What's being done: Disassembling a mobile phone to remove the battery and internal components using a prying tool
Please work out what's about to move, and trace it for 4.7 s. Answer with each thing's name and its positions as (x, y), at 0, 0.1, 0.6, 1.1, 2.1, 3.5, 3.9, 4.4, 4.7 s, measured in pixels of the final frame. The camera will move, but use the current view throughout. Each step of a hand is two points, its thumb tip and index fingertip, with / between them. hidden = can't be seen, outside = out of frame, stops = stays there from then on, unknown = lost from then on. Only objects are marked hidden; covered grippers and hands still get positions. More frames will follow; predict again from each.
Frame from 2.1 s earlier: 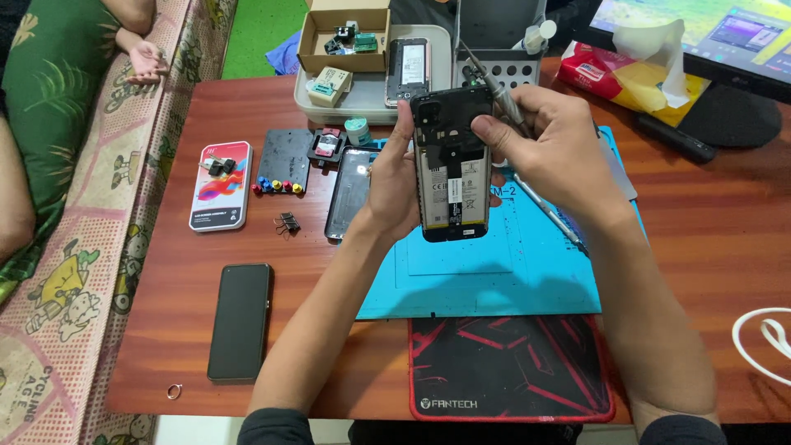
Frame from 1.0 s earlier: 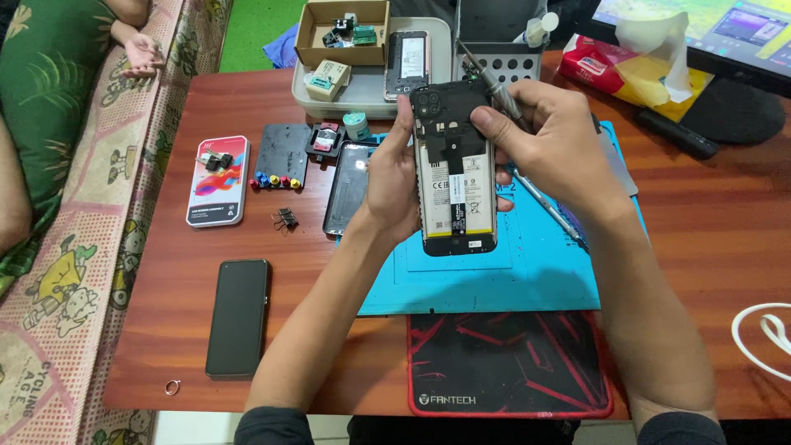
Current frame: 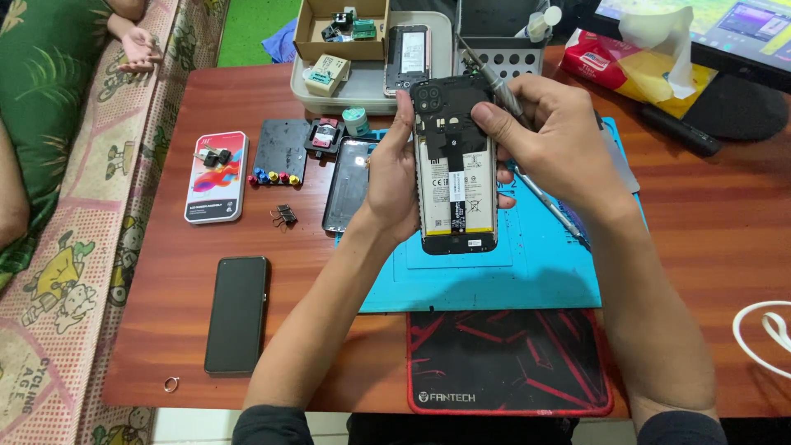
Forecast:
opened phone body with battery: (454, 166) (453, 166) (453, 165) (401, 133) (358, 116) stops
silver precision screwdriver: (498, 85) (497, 86) (498, 87) (510, 73) (513, 215) (508, 209) stops
black plastic motherboard cover: (450, 112) (450, 113) (450, 113) (387, 88) (332, 71) stops
small black speaker cover: (460, 244) (460, 244) (458, 241) (423, 201) (393, 175) stops
left hand: (402, 95)/(496, 113) (402, 94)/(496, 112) (403, 94)/(497, 115) (343, 77)/(429, 94) (283, 75)/(372, 69) stops
right hand: (475, 111)/(484, 119) (475, 110)/(485, 120) (474, 111)/(487, 121) (506, 84)/(506, 90) (501, 217)/(525, 218) (424, 225)/(401, 213) (425, 225)/(404, 210) (434, 218)/(402, 215) (436, 202)/(417, 191)

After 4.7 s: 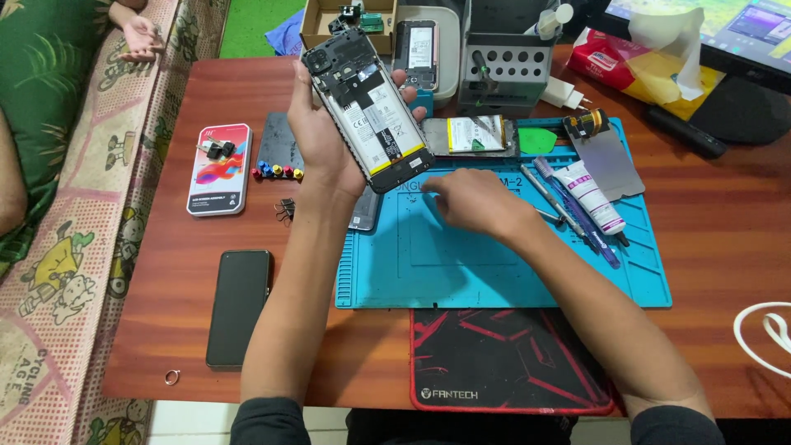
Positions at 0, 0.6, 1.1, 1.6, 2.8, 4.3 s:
opened phone body with battery: (367, 111) (366, 111) (366, 111) (366, 112) (366, 113) (385, 116)
black plastic motherboard cover: (344, 67) (342, 67) (344, 66) (343, 68) (344, 69) (374, 64)
small black speaker cover: (403, 171) (402, 170) (402, 170) (402, 170) (401, 171) (399, 191)
left hand: (297, 67)/(389, 64) (296, 67)/(383, 62) (296, 67)/(386, 63) (296, 68)/(385, 64) (297, 69)/(382, 64) (331, 57)/(409, 68)
right hand: (443, 199)/(423, 188) (433, 202)/(410, 188) (418, 201)/(405, 196) (422, 201)/(407, 192) (431, 195)/(421, 197) (451, 129)/(448, 120)

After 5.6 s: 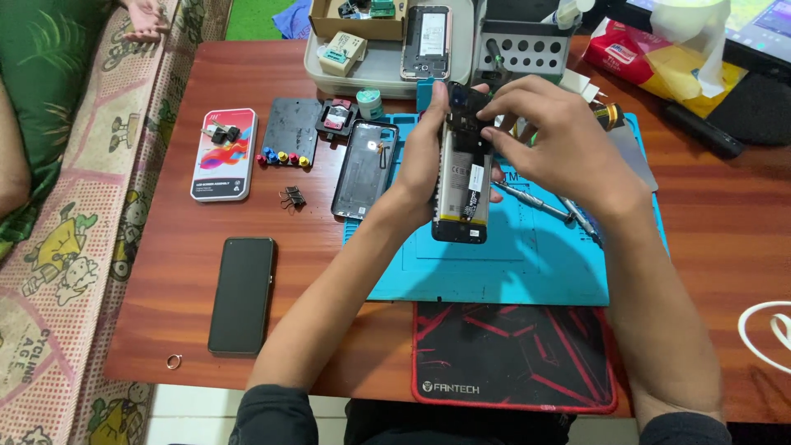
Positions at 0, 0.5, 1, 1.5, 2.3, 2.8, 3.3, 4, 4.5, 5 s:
opened phone body with battery: (465, 163) (462, 158) (455, 159) (457, 159) (458, 160) (458, 161) (455, 155) (394, 114) (364, 102) (381, 109)
black plastic motherboard cover: (468, 119) (468, 110) (466, 110) (469, 111) (482, 112) (484, 114) (495, 114) (507, 105) hidden hidden
phone motherboard with metal shields: hidden hidden hidden hidden hidden hidden hidden (386, 55) (346, 40) (368, 48)
small black speaker cover: (460, 231) (454, 229) (443, 230) (438, 234) (436, 220) (437, 222) (438, 221) (405, 189) (385, 175) (400, 183)
left hand: (439, 84)/(492, 91) (434, 75)/(494, 80) (438, 77)/(495, 135) (443, 71)/(504, 90) (456, 89)/(499, 124) (460, 91)/(506, 118) (445, 80)/(500, 77) (343, 40)/(412, 26) (295, 31)/(381, 25) (321, 38)/(390, 16)
right hand: (487, 133)/(480, 116) (497, 134)/(486, 106) (484, 134)/(482, 111) (485, 112)/(488, 99) (477, 126)/(491, 85) (479, 122)/(495, 92) (491, 124)/(503, 103) (517, 91)/(526, 73) (394, 187)/(390, 162) (382, 219)/(359, 195)

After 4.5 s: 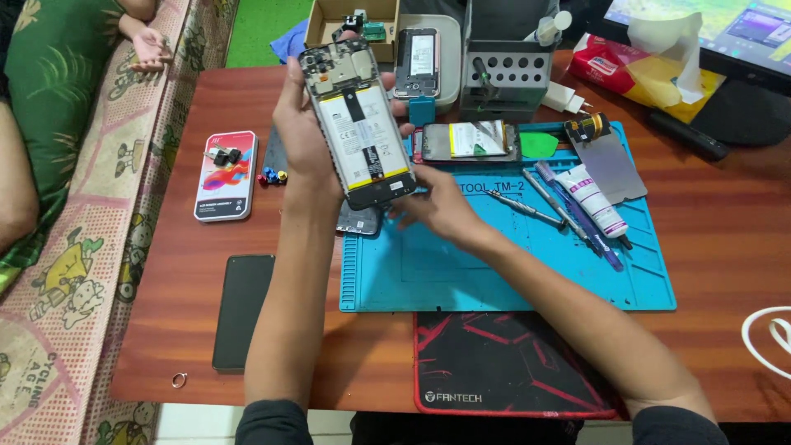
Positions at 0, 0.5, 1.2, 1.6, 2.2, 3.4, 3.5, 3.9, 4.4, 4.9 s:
opened phone body with battery: (358, 122) (375, 128) (419, 148) (442, 161) (440, 168) (433, 185) (433, 186) (436, 188) (447, 173) (447, 170)
phone motherboard with metal shields: (340, 67) (361, 73) (416, 94) (449, 110) (456, 120) (461, 139) (461, 140) (457, 140) (454, 125) (452, 120)
small black speaker cover: (381, 190) (395, 198) (424, 217) (432, 230) (424, 235) (404, 243) (403, 244) (410, 244) (435, 235) (440, 232)
left hand: (292, 61)/(372, 52) (316, 65)/(380, 43) (375, 80)/(435, 66) (413, 88)/(475, 80) (431, 95)/(481, 91) (450, 114)/(481, 161) (449, 117)/(478, 167) (451, 116)/(484, 168) (426, 101)/(476, 106) (415, 98)/(468, 96)
right hand: (391, 201)/(386, 178) (380, 232)/(357, 210) (421, 194)/(410, 167) (480, 129)/(483, 119) (471, 146)/(468, 144) (473, 161)/(469, 170) (474, 161)/(468, 168) (480, 162)/(467, 168) (474, 159)/(471, 152) (475, 152)/(474, 147)

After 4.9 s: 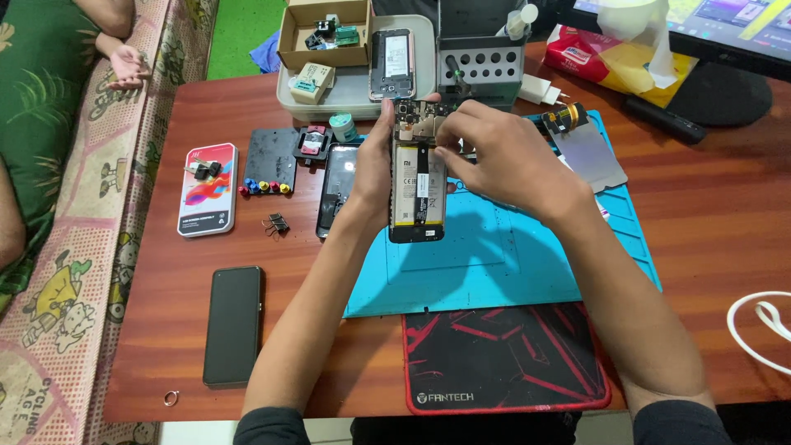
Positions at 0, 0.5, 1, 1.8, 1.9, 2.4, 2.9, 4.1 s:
opened phone body with battery: (419, 171) (420, 169) (420, 169) (423, 175) (424, 176) (418, 172) (353, 140) (350, 138)
phone motherboard with metal shields: (419, 121) (419, 119) (423, 119) (430, 129) (432, 130) (426, 125) (428, 105) hidden
small black speaker cover: (417, 234) (418, 232) (415, 231) (415, 237) (415, 239) (412, 232) (372, 203) (378, 191)
left hand: (380, 102)/(435, 96) (379, 100)/(435, 88) (385, 103)/(437, 87) (400, 109)/(446, 101) (403, 110)/(450, 104) (390, 104)/(441, 101) (302, 78)/(361, 72) (285, 86)/(350, 78)
right hand: (443, 152)/(443, 147) (446, 142)/(443, 123) (445, 130)/(441, 94) (448, 127)/(452, 114) (450, 125)/(453, 116) (448, 127)/(446, 111) (449, 111)/(451, 102) (364, 222)/(370, 225)

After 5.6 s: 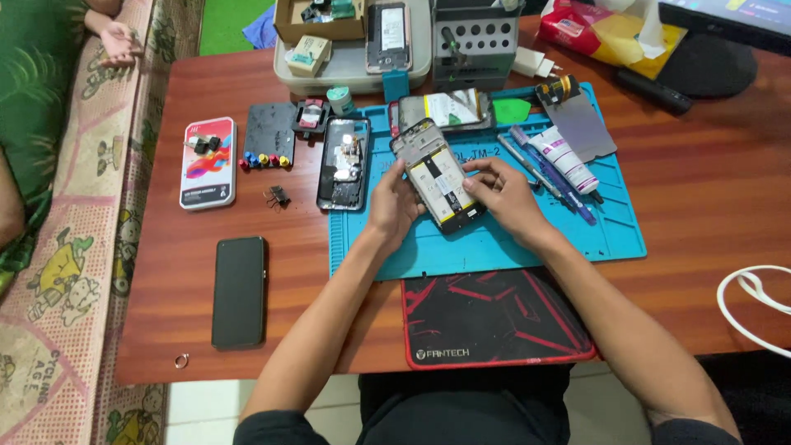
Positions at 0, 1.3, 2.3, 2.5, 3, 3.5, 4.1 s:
opened phone body with battery: (436, 176) (439, 173) (417, 172) (418, 172) (418, 172) (420, 171) (430, 169)
small black speaker cover: (462, 219) (455, 223) (432, 221) (432, 221) (432, 222) (434, 218) (336, 186)
left hand: (400, 157)/(428, 156) (408, 154)/(441, 149) (384, 152)/(435, 149) (384, 153)/(435, 149) (385, 155)/(437, 150) (388, 152)/(437, 151) (399, 153)/(426, 151)
right hand: (466, 182)/(464, 164) (461, 185)/(461, 155) (454, 213)/(452, 207) (456, 212)/(452, 207) (454, 219)/(455, 213) (459, 214)/(454, 209) (351, 170)/(345, 172)

